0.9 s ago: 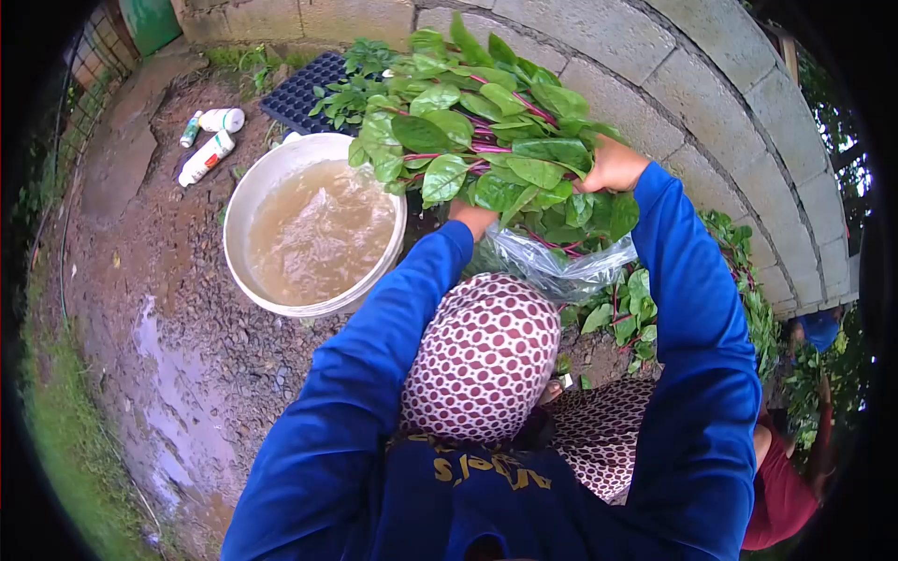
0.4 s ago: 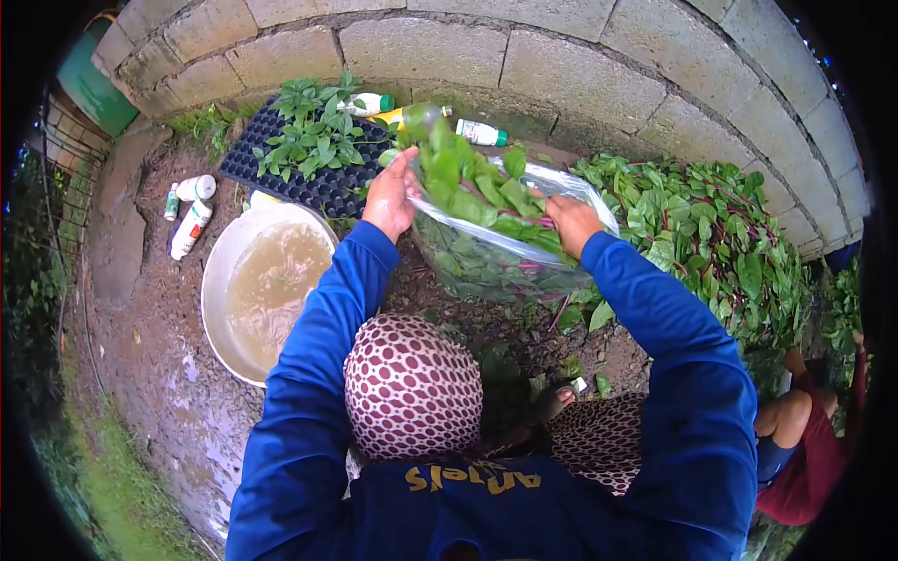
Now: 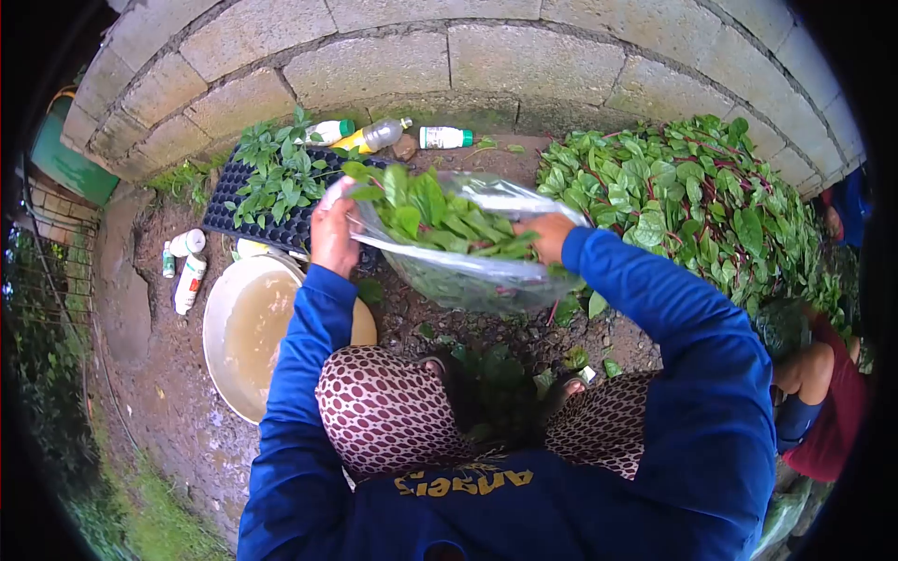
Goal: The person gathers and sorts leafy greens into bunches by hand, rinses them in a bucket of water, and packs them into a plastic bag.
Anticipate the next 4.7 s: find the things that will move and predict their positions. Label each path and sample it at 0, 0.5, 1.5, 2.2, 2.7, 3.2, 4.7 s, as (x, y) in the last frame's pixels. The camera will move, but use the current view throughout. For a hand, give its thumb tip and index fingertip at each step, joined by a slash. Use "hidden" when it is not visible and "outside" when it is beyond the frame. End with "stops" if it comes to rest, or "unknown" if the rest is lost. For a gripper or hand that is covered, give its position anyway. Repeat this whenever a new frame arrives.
large bunch of red-stemmed spinach: (442, 217) (452, 226) (469, 260) stops
left hand: (350, 199)/(353, 179) (354, 219)/(360, 192) (583, 274)/(586, 272) (596, 265)/(598, 271) (590, 262)/(590, 269) (598, 266)/(598, 269) (600, 264)/(599, 271)
right hand: (533, 251)/(506, 234) (528, 247)/(514, 203) (620, 285)/(623, 282) (599, 294)/(603, 288) (614, 231)/(616, 227) (658, 205)/(659, 207) (671, 223)/(685, 207)

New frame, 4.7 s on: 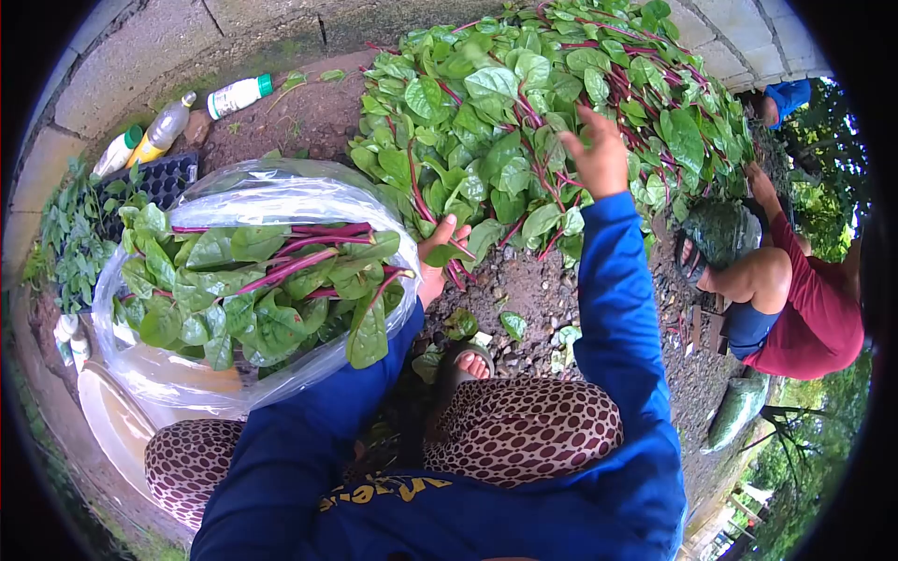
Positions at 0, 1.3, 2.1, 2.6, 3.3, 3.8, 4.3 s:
small bunch of red-stemmed spinach: (424, 192) (433, 196) (449, 193) (432, 179) (440, 182) stops
left hand: (453, 218)/(457, 223) (466, 216)/(473, 213) (474, 228)/(478, 233) (464, 222)/(470, 229) (456, 216)/(465, 214) (454, 220)/(460, 221) (454, 217)/(457, 218)
right hand: (562, 136)/(584, 110) (506, 209)/(510, 203) (572, 267)/(601, 246) (540, 148)/(548, 122) (516, 256)/(534, 208) (594, 195)/(592, 183) (516, 239)/(532, 220)

